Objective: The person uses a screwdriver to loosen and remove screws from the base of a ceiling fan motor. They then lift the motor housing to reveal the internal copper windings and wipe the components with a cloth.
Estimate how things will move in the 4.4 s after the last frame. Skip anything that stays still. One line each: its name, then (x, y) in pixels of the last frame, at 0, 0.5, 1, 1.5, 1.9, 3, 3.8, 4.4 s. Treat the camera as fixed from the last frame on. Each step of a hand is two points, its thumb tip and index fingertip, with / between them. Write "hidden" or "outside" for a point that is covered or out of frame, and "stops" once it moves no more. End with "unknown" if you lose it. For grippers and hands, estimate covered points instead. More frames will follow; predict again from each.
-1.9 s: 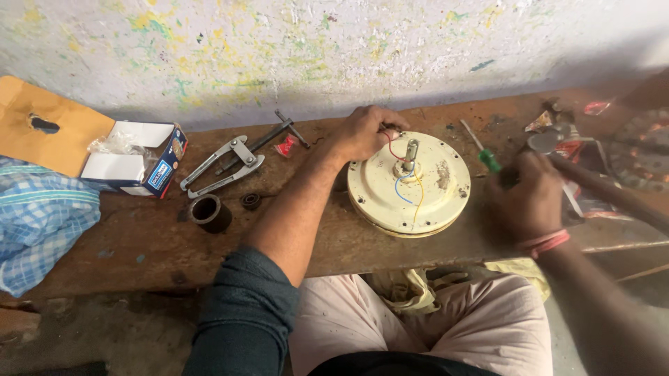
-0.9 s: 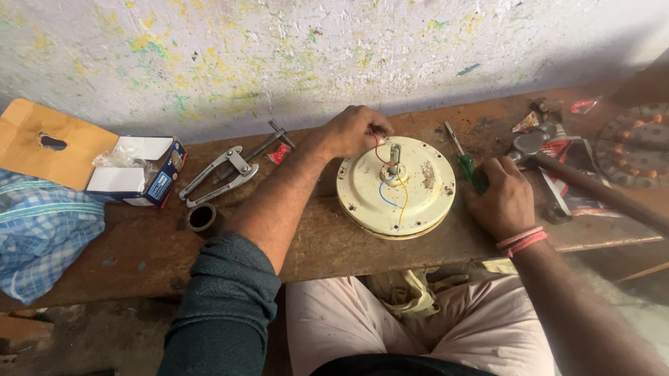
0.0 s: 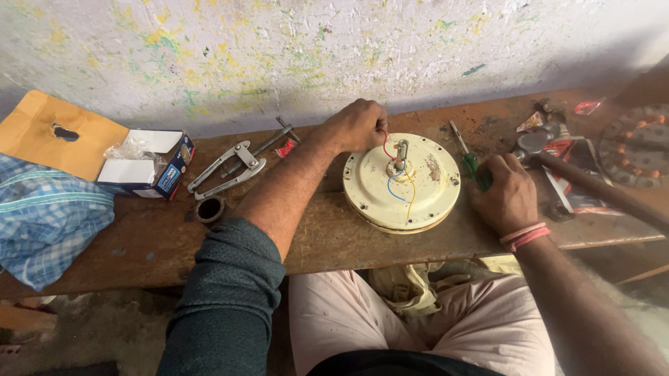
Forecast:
cream fan motor cover with copper stator: (401, 182) (401, 182) (401, 182) (408, 188) (413, 137) (397, 211) (386, 175) (387, 167)
round motor housing with silver rotor ring: (402, 230) (402, 230) (402, 230) (402, 230) (402, 230) (460, 155) (468, 155) (468, 155)
left hand: (380, 139)/(379, 136) (380, 125)/(376, 121) (318, 159)/(319, 151) (436, 121)/(432, 130) (403, 36)/(399, 53) (351, 124)/(362, 141) (401, 189)/(374, 133) (383, 191)/(349, 117)
right hand: (471, 179)/(482, 175) (470, 179)/(483, 175) (467, 178)/(480, 175) (471, 180)/(484, 173) (472, 175)/(485, 164) (477, 191)/(460, 141) (409, 127)/(399, 130) (404, 190)/(418, 105)

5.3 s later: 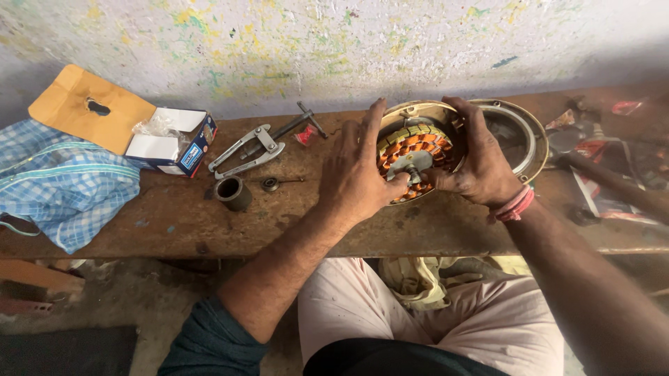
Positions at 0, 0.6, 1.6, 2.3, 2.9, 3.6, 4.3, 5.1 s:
cream fan motor cover with copper stator: (413, 153) (388, 145) (383, 148) stops
small metal spring: hidden hidden (450, 179) (440, 192) (438, 193) (442, 228) (443, 224) hidden
pale yellow cloth: (426, 280) (426, 280) (426, 280) (426, 280) (426, 280) (426, 280) (436, 286) (425, 333)
left hand: (405, 178)/(380, 101) (348, 109)/(350, 101) (396, 151)/(394, 144) (444, 203)/(447, 181) (437, 203)/(443, 182) (455, 237)/(457, 229) (446, 232)/(451, 220) (454, 233)/(464, 219)
right hand: (425, 180)/(447, 100) (411, 142)/(423, 104) (446, 195)/(455, 174) (524, 264)/(527, 261) (531, 283)/(532, 286) (487, 281)/(495, 274) (471, 256)/(475, 237) (478, 259)/(484, 239)

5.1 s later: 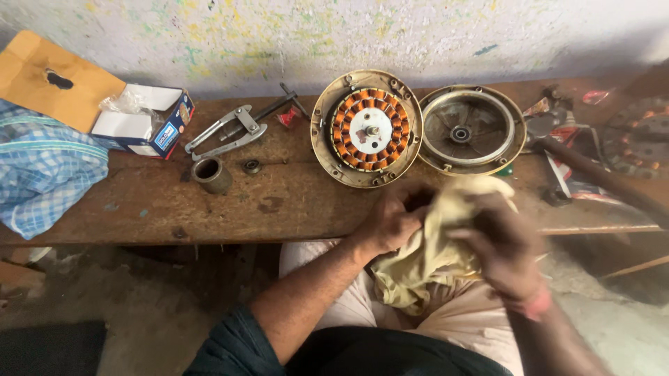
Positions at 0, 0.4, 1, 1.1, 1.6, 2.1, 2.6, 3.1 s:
pale yellow cloth: (434, 243) (433, 255) (436, 256) (441, 253) (443, 260) (451, 258) (444, 268) (446, 258)
left hand: (436, 209)/(445, 197) (432, 218)/(441, 207) (433, 206)/(441, 201) (434, 204)/(442, 197) (428, 209)/(438, 198) (434, 205)/(421, 169) (445, 216)/(428, 170) (435, 205)/(434, 174)
right hand: (459, 233)/(464, 212) (445, 224)/(448, 208) (450, 211)/(452, 195) (441, 217)/(447, 192) (453, 206)/(452, 189) (489, 204)/(486, 187) (459, 195)/(454, 180) (449, 214)/(456, 184)

